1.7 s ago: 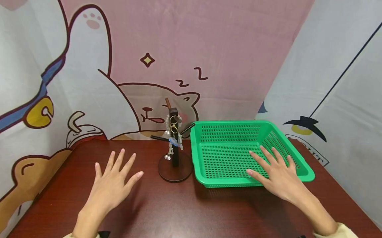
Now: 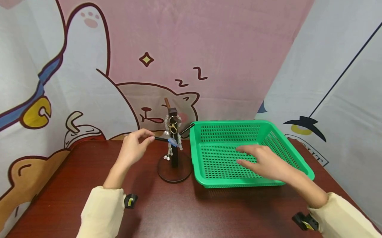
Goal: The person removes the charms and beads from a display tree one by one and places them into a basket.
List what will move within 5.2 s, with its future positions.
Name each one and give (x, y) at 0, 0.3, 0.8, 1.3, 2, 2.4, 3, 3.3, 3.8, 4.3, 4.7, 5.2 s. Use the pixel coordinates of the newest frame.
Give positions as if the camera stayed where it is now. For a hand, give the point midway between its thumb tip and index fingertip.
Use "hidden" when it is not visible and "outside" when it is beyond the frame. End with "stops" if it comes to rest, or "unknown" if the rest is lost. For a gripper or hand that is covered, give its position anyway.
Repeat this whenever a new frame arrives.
gold keychain with blue charm: (173, 134) (173, 134) (173, 134) (173, 134) (173, 134) (173, 134) (175, 134) (177, 134) (179, 135) (179, 137) (180, 138) (182, 139)
right hand: (241, 157) (228, 152) (209, 147) (192, 145) (181, 133) (180, 131) (182, 131) (183, 132) (184, 133) (185, 135) (187, 136) (188, 137)

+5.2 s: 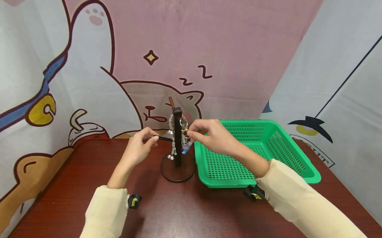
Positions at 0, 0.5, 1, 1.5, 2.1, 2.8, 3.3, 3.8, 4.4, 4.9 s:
gold keychain with blue charm: (186, 138) (186, 139) (187, 140) (190, 140) (200, 143) (217, 148) (223, 162) (221, 174) (217, 175) (217, 175)
right hand: (193, 137) (194, 138) (195, 138) (197, 138) (207, 139) (225, 144) (232, 160) (231, 172) (228, 167) (223, 161)

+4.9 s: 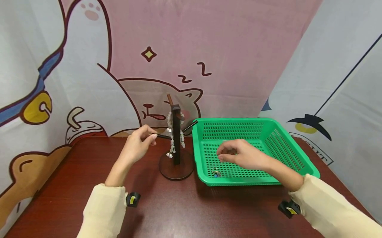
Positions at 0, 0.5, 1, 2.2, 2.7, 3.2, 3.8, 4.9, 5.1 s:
clear bead bracelet: (183, 139) (183, 139) (183, 139) (183, 139) (183, 139) (183, 138) (184, 138) (188, 134) (188, 133)
right hand: (223, 159) (212, 150) (202, 144) (189, 140) (187, 142) (185, 142) (187, 141) (195, 136) (196, 135)

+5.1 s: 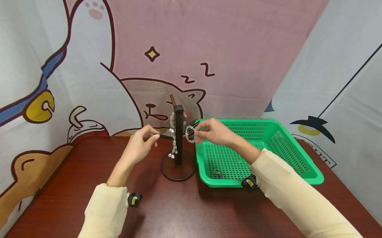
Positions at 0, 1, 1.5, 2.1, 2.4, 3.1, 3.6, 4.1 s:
clear bead bracelet: (191, 134) (198, 130) (199, 129) (200, 129) (201, 128) (210, 131) (212, 131) (221, 136)
right hand: (198, 136) (207, 133) (208, 133) (210, 132) (211, 132) (216, 128) (220, 128) (230, 133)

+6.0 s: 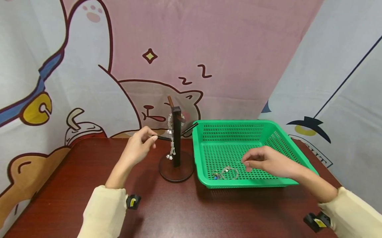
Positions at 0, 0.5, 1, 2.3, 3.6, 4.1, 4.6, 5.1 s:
right hand: (248, 165) (239, 160) (228, 153) (201, 124) (203, 132) (203, 135) stops

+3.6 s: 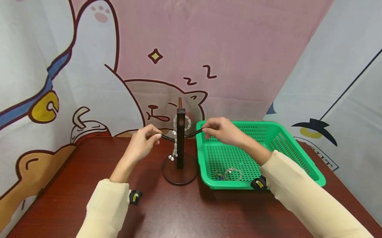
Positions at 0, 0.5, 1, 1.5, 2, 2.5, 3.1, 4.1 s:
left hand: (165, 135) (165, 133) (167, 129) (179, 130) (183, 125) (179, 125) (169, 124) (161, 117)
right hand: (207, 132) (207, 136) (208, 136) (208, 136) (207, 136) (208, 140) (209, 147) (200, 141)

